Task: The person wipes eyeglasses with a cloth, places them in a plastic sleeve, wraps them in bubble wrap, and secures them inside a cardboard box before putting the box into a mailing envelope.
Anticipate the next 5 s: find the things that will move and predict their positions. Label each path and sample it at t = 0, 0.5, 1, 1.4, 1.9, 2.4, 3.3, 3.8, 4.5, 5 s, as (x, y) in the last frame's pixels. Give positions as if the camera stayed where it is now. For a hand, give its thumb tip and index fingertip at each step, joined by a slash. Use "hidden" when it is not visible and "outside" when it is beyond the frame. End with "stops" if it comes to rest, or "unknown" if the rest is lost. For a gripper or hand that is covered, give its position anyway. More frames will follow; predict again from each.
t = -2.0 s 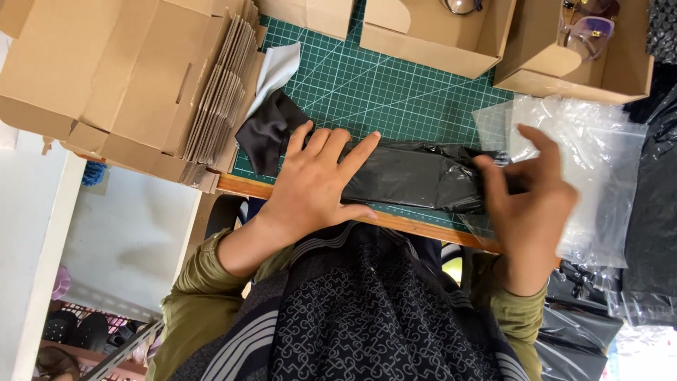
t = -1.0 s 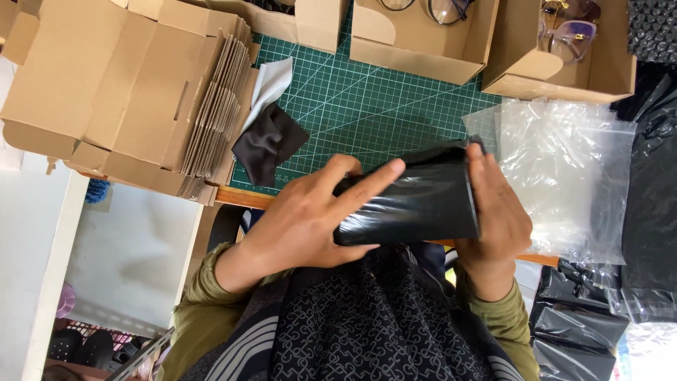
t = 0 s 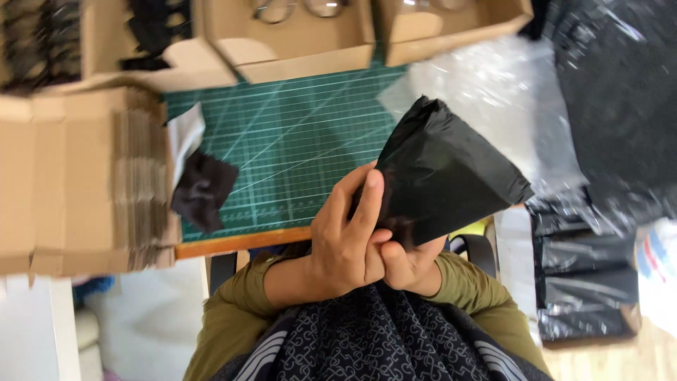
black plastic mailer parcel: (444, 175) (591, 239) (634, 339) (613, 328) (605, 325) hidden hidden hidden hidden hidden
black cat-eye sunglasses: hidden hidden hidden hidden hidden hidden (133, 24) (147, 21) outside (191, 36)
left hand: (377, 239)/(376, 169) (500, 258)/(537, 216) (483, 216)/(491, 195) (487, 217)/(491, 199) (466, 228)/(477, 212) (328, 208)/(333, 192) (242, 203)/(240, 192) (251, 202)/(250, 185) (250, 199)/(252, 178) (248, 193)/(235, 178)
right hand: (436, 224)/(422, 180) (548, 279)/(616, 268) (631, 343)/(659, 359) (626, 341)/(638, 341) (658, 314)/(637, 335) (438, 247)/(433, 220) (225, 155)/(228, 153) (165, 10)/(182, 6) outside (217, 43)/(227, 52)

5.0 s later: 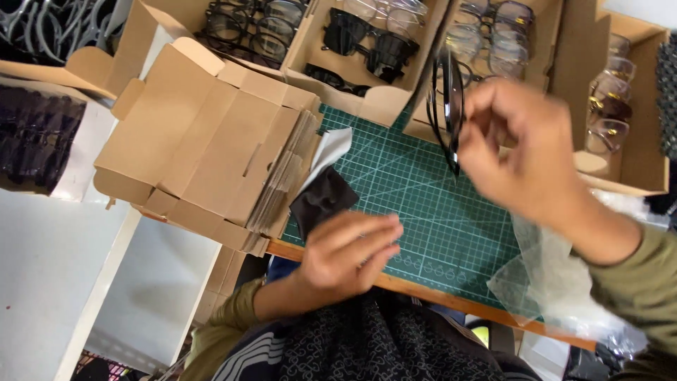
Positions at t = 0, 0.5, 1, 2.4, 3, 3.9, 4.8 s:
black cat-eye sunglasses: (450, 111) (427, 230) (444, 214) (437, 172) (440, 179) (442, 200) (442, 220)
left hand: (396, 241)/(399, 226) (419, 219)/(435, 207) (414, 200)/(428, 194) (370, 182)/(383, 188) (382, 194)/(390, 199) (368, 190)/(373, 186) (365, 189)/(378, 171)
right hand: (460, 123)/(461, 132) (447, 214)/(436, 205) (455, 208)/(445, 196) (484, 168)/(470, 163) (464, 190)/(451, 184) (528, 196)/(522, 193) (502, 181)/(502, 176)

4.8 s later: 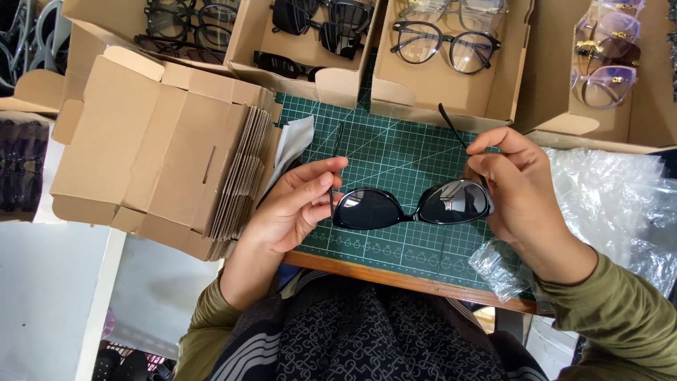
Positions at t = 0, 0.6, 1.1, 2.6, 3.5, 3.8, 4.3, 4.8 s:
black cat-eye sunglasses: (410, 210) (405, 246) (389, 188) (389, 184) (384, 167) (403, 230) (407, 222) (420, 207)
left hand: (327, 183)/(344, 161) (322, 209)/(324, 162) (314, 191)/(311, 183) (343, 209)/(352, 211) (378, 241)/(361, 199) (316, 182)/(310, 123) (321, 199)/(331, 137) (325, 185)/(334, 146)
right hand: (475, 159)/(473, 154) (492, 171)/(506, 166) (481, 184)/(510, 149) (469, 155)/(524, 168) (481, 239)/(457, 237) (551, 203)/(534, 222) (517, 151)/(496, 125) (510, 167)/(489, 150)

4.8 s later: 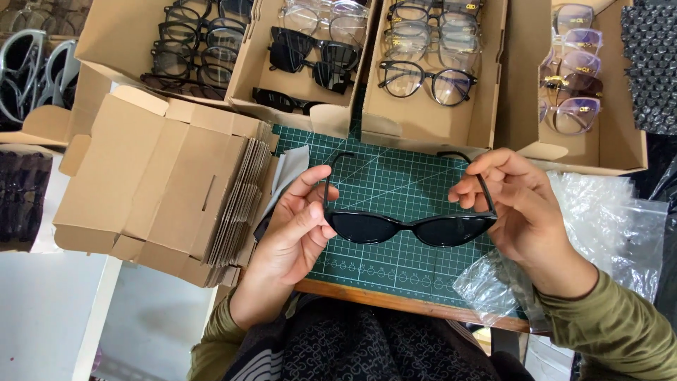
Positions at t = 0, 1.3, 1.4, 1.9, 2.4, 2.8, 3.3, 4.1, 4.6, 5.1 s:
black cat-eye sunglasses: (408, 226) (397, 203) (379, 194) (340, 180) (353, 189) (375, 192) (385, 179) (425, 189) (389, 205) (403, 184)
black cleaning cloth: (261, 228) (261, 228) (261, 228) (271, 201) (380, 238) (432, 208) (427, 221) (408, 231) stops
left hand: (319, 208)/(327, 170) (333, 228)/(333, 207) (315, 228)/(318, 217) (296, 224)/(289, 221) (299, 234)/(290, 219) (318, 229)/(317, 217) (380, 246)/(385, 238) (400, 242)/(393, 228) (334, 205)/(324, 176) (343, 213)/(339, 210)
right hand: (489, 188)/(470, 173) (489, 183)/(531, 148) (478, 184)/(522, 145) (301, 230)/(300, 239) (404, 222)/(404, 241) (471, 177)/(447, 204) (455, 217)/(458, 244) (463, 250)/(457, 242) (468, 247)/(457, 239) (506, 191)/(498, 184)

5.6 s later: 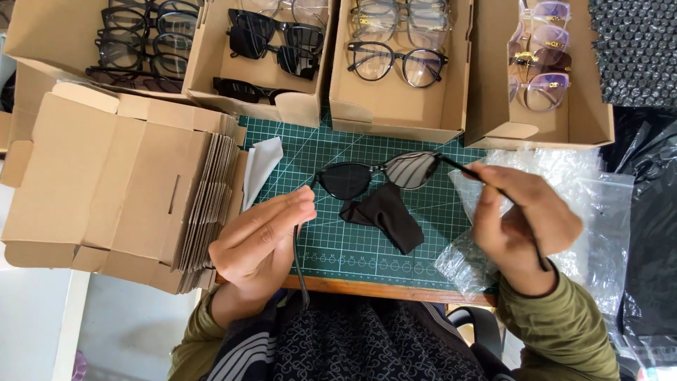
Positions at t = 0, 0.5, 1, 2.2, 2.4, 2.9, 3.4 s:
black cat-eye sunglasses: (379, 171) (401, 174) (401, 175) (400, 190) (391, 189) (377, 170) (374, 176)
left hand: (308, 214)/(307, 207) (372, 269)/(375, 263) (377, 274)/(382, 266) (312, 205)/(302, 190) (306, 212)/(319, 201) (324, 217)/(320, 208) (332, 233)/(327, 218)
right hand: (484, 183)/(478, 172) (515, 171)/(507, 156) (522, 161)/(511, 148) (485, 239)/(490, 241) (489, 225)/(490, 217) (450, 178)/(469, 161) (398, 212)/(407, 208)

